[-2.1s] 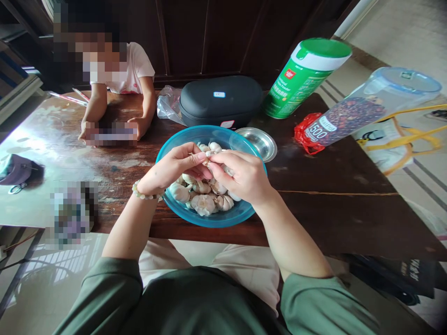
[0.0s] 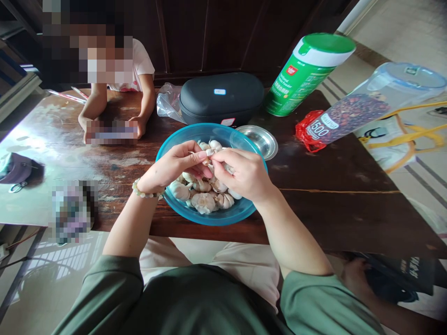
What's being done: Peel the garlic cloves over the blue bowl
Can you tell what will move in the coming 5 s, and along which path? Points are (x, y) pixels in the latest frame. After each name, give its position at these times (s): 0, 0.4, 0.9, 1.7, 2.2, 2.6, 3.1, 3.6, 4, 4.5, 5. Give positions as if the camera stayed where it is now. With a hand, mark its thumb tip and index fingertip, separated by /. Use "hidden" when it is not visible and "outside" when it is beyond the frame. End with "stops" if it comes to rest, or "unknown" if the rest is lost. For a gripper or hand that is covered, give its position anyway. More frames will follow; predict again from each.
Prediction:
small garlic clove: (209, 156) (208, 155) (208, 156) (207, 157) (205, 157) (207, 156) (209, 159) (206, 154) (207, 155) (202, 148) (207, 158)
left hand: (210, 151)/(204, 162) (210, 152)/(203, 161) (209, 152)/(203, 160) (210, 152)/(203, 160) (212, 159)/(209, 154) (218, 165)/(205, 154) (217, 166)/(206, 158) (214, 162)/(202, 152) (217, 164)/(205, 153) (212, 153)/(201, 148) (215, 162)/(203, 154)
right hand: (216, 160)/(212, 167) (213, 162)/(210, 165) (213, 162)/(211, 163) (215, 160)/(212, 165) (216, 157)/(211, 156) (214, 161)/(210, 160) (219, 158)/(216, 163) (221, 157)/(219, 163) (219, 157)/(213, 155) (217, 168)/(214, 168) (210, 164)/(206, 156)

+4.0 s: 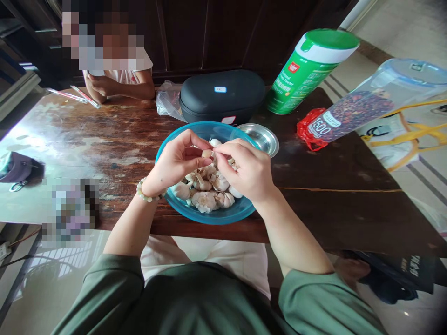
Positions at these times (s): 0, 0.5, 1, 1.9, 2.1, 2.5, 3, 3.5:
small garlic clove: (207, 154) (202, 147) (207, 156) (212, 157) (213, 157) (213, 157) (211, 156) (216, 151)
left hand: (217, 163)/(205, 151) (212, 151)/(201, 146) (215, 161)/(203, 152) (214, 162)/(207, 161) (214, 163)/(208, 163) (214, 163)/(208, 163) (211, 157)/(207, 157) (214, 160)/(214, 159)
right hand: (219, 155)/(213, 154) (217, 166)/(214, 167) (211, 163)/(206, 154) (213, 164)/(209, 157) (214, 164)/(208, 154) (213, 164)/(209, 156) (210, 163)/(213, 159) (209, 156)/(217, 155)

